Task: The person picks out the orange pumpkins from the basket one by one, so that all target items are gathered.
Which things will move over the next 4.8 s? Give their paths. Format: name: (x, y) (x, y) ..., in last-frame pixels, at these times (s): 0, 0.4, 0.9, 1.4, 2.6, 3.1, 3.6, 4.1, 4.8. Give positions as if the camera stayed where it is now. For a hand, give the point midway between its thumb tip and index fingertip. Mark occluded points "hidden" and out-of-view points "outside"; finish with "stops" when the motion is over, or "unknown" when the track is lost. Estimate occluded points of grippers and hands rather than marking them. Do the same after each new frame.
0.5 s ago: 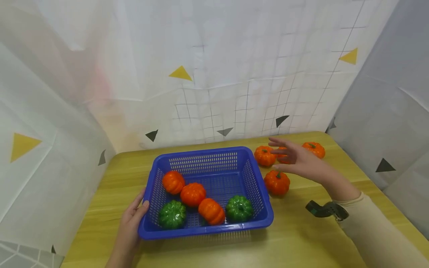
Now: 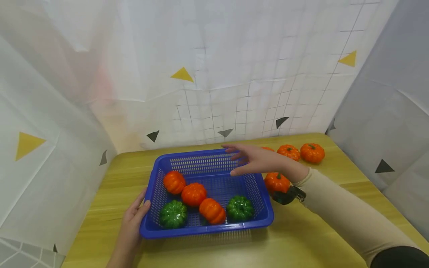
small orange pumpkin: (194, 194) (194, 194) (194, 194) (192, 195) (233, 157) (273, 152) (305, 160) (312, 171) (306, 178)
right hand: (231, 160) (206, 167) (190, 182) (189, 189) (235, 155) (275, 150) (308, 158) (318, 170) (313, 179)

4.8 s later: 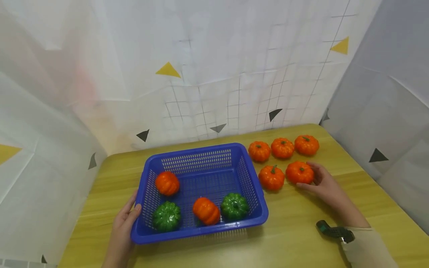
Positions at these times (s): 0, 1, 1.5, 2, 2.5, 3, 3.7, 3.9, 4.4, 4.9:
orange pumpkin with long stem: (206, 211) (206, 211) (206, 211) (206, 211) (206, 211) (206, 211) (205, 205) (204, 199) (214, 175) (252, 159)
right hand: (308, 173) (322, 159) (280, 147) (232, 161) (207, 188) (199, 208) (205, 208) (204, 201) (216, 176) (256, 158)

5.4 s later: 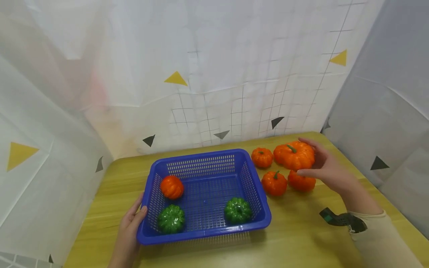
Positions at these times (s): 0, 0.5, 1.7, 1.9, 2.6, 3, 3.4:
orange pumpkin with long stem: (298, 156) (325, 163) (331, 173) (331, 173) stops
right hand: (302, 155) (330, 161) (341, 173) unknown

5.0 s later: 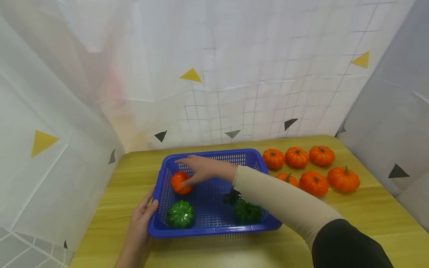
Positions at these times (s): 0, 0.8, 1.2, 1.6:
small orange pumpkin: (182, 183) (180, 182) (184, 176) (197, 165)
right hand: (183, 174) (180, 182) (183, 177) (195, 168)

